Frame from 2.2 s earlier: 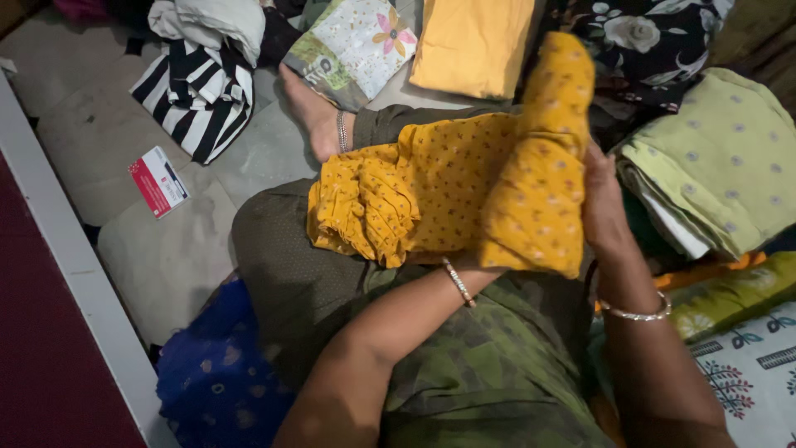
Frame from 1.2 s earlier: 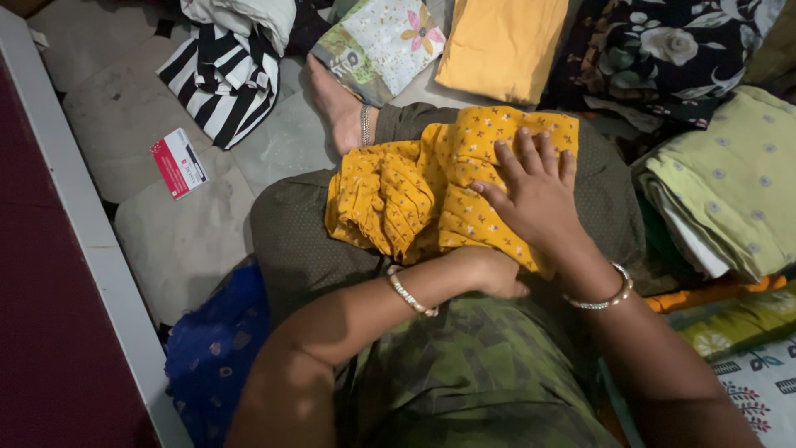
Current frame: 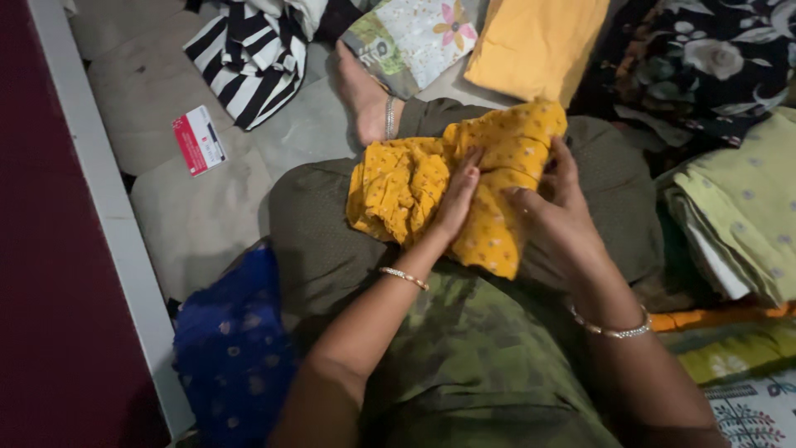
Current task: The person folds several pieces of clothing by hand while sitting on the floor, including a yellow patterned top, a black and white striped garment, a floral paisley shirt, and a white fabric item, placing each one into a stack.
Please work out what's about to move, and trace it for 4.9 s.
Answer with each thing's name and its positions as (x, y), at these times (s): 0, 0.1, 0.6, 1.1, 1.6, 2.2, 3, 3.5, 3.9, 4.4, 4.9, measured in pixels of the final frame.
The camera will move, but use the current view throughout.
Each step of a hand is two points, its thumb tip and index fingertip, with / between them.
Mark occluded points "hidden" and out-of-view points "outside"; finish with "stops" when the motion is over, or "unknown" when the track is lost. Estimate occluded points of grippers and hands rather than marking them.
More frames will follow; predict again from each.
yellow patterned top: (463, 184) (460, 179) (425, 186) (433, 202) (433, 198) (439, 203) (424, 205) (362, 212) (278, 270) (242, 359) (261, 346)
left hand: (480, 170)/(478, 145) (459, 171)/(465, 148) (397, 180)/(420, 156) (400, 201)/(429, 194) (380, 175)/(363, 156) (419, 197)/(392, 179) (392, 227)/(359, 199) (307, 260)/(279, 233) (187, 348)/(173, 309) (161, 439)/(153, 402) (177, 416)/(131, 403)
right hand: (514, 191)/(556, 142) (501, 191)/(519, 137) (395, 212)/(401, 166) (386, 221)/(414, 158) (386, 231)/(418, 157) (400, 238)/(424, 168) (381, 275)/(388, 193) (314, 316)/(290, 239) (240, 372)/(192, 324) (232, 441)/(178, 418) (240, 440)/(191, 416)

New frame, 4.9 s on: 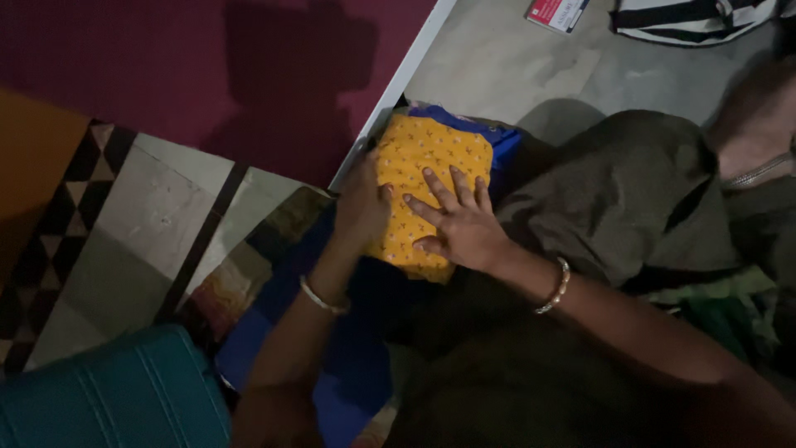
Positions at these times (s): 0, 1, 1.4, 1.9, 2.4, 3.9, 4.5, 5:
yellow patterned top: (425, 195) (420, 187) (426, 190) (430, 166) stops
black and white striped garment: (690, 19) (690, 19) (690, 19) (690, 19) (690, 19) outside (653, 20) (666, 58)
left hand: (391, 188)/(378, 148) (422, 184)/(418, 151) (475, 153)/(459, 132) (661, 24)/(665, 3) (632, 20)/(632, 13) (622, 39)/(627, 41) (653, 33)/(680, 33) (614, 47)/(648, 39)
right hand: (417, 250)/(407, 200) (455, 242)/(447, 195) (513, 201)/(513, 172) (644, 103)/(653, 77) (660, 47)/(666, 27) outside (732, 36)/(711, 23) outside/(759, 81)

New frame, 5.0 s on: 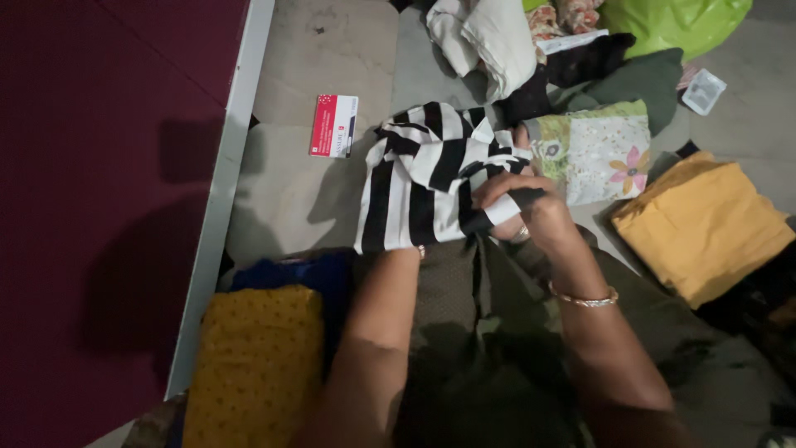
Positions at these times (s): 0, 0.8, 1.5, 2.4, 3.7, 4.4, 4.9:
black and white striped garment: (433, 177) (586, 276) (675, 357) (644, 327) (742, 414) (694, 386) (720, 387)
left hand: (397, 168)/(419, 155) (499, 233)/(536, 227) (568, 273)/(616, 281) (589, 227)/(635, 245) outside outside outside
right hand: (518, 191)/(489, 203) (795, 288)/(727, 295) outside outside outside (734, 297)/(749, 298) outside

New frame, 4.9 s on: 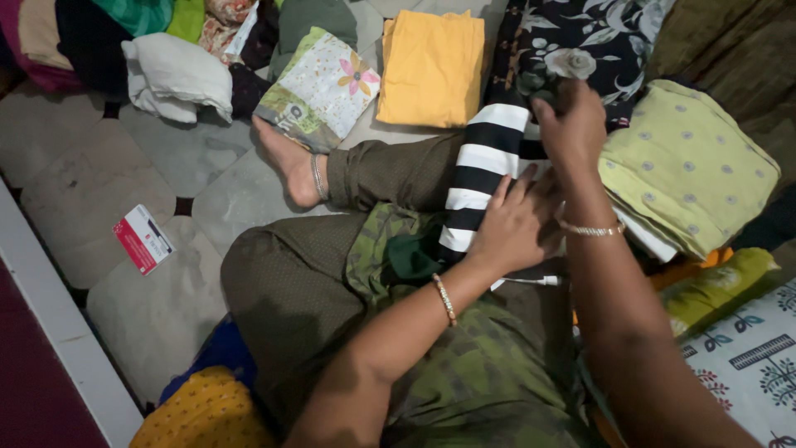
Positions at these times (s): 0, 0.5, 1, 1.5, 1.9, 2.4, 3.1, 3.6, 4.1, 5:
black and white striped garment: (500, 190) (527, 195) (531, 193) (533, 186) (529, 169) (657, 115) outside outside outside (598, 9)
left hand: (561, 234)/(564, 183) (509, 165)/(517, 138) (538, 183)/(534, 147) (523, 166)/(527, 138) (516, 139)/(516, 109) (703, 199)/(693, 89) (654, 36)/(679, 6) (549, 21)/(554, 23) (562, 36)/(539, 7) (359, 145)/(352, 125)
right hand: (541, 106)/(562, 97) (571, 171)/(592, 159) (588, 174)/(588, 172) (540, 192)/(544, 163) (526, 177)/(515, 158) (603, 176)/(588, 146) outside (559, 9)/outside (561, 15)/outside (436, 74)/(453, 54)

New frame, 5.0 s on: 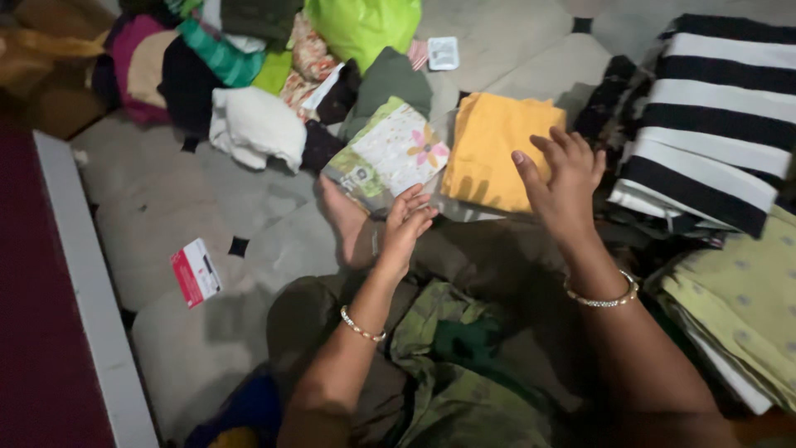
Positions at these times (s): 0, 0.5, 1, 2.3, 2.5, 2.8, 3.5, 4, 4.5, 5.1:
floral paisley shirt: (306, 65) (306, 65) (306, 65) (306, 65) (296, 80) (284, 94) (290, 123) (308, 161) (338, 220) (346, 277)
left hand: (425, 210)/(419, 188) (361, 194)/(354, 175) (351, 179)/(342, 167) (313, 171)/(312, 158) (312, 172)/(311, 160) (308, 174)/(314, 158) (306, 183)/(330, 169) (306, 199)/(333, 174) (306, 226)/(340, 202) (306, 232)/(333, 208)
right hand: (519, 159)/(537, 140) (440, 186)/(446, 171) (365, 179)/(369, 169) (306, 128)/(302, 120) (305, 131)/(304, 131) (307, 147)/(305, 151) (345, 198)/(336, 203) (363, 279)/(357, 280) (408, 366)/(402, 368) outside

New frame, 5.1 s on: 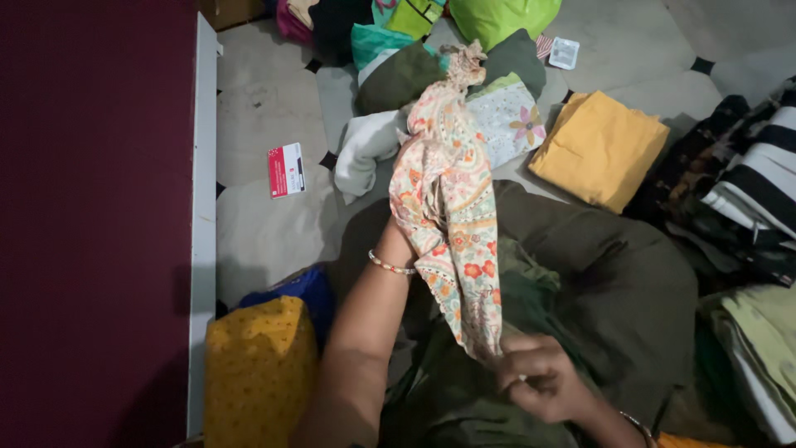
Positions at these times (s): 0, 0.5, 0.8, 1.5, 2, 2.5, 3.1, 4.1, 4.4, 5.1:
floral paisley shirt: (448, 199) (503, 184) (524, 160) (500, 183) (517, 168) (539, 197) (497, 221) (564, 236) (560, 230) (592, 161)
left hand: (423, 148)/(452, 135) (483, 137)/(488, 110) (535, 168)/(515, 89) (551, 198)/(509, 91) (538, 165)/(494, 81) (490, 142)/(430, 99) (467, 149)/(454, 124) (506, 321)/(555, 229) (447, 253)/(504, 176) (443, 108)/(473, 87)
right hand: (515, 382)/(509, 385) (593, 291)/(575, 282) (570, 262)/(578, 241) (491, 248)/(557, 190) (539, 230)/(538, 210) (640, 226)/(631, 214) (585, 282)/(573, 277) (643, 177)/(632, 147) (700, 198)/(771, 153) (736, 206)/(791, 191)

